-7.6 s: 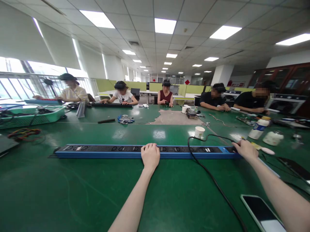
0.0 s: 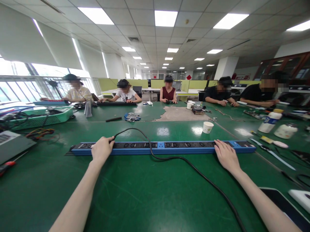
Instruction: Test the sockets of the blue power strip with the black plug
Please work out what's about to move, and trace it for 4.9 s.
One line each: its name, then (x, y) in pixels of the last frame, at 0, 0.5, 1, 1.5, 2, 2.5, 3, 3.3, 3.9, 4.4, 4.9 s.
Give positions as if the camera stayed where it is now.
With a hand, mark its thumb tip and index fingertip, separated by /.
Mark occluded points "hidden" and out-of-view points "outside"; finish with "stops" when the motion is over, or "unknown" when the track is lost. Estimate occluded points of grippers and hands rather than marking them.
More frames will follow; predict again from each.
black plug with cable: (111, 140) (108, 133) (114, 138) (115, 138) (116, 138) (116, 140) (117, 140) (116, 138) (128, 136) (142, 149) (136, 140)
left hand: (114, 140)/(112, 138) (112, 133)/(110, 129) (118, 139)/(116, 138) (119, 139)/(116, 138) (120, 140)/(117, 138) (120, 140)/(118, 139) (121, 140)/(117, 140) (119, 137)/(117, 136) (128, 137)/(129, 135) (138, 138)/(141, 144) (139, 140)/(138, 139)

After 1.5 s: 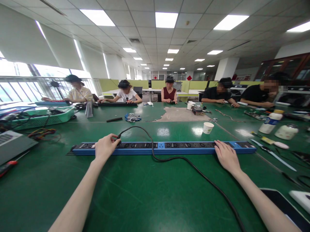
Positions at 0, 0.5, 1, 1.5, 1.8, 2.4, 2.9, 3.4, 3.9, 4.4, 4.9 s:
black plug with cable: (116, 139) (117, 138) (117, 140) (118, 140) (117, 138) (129, 136) (142, 149) (137, 140) (139, 144) (140, 143) (152, 138)
left hand: (120, 139)/(117, 138) (121, 140)/(118, 138) (121, 140)/(118, 139) (122, 140)/(118, 140) (120, 137)/(118, 136) (129, 137)/(130, 135) (138, 138)/(141, 145) (140, 140)/(139, 139) (141, 145)/(140, 146) (141, 146)/(141, 143) (155, 139)/(152, 136)

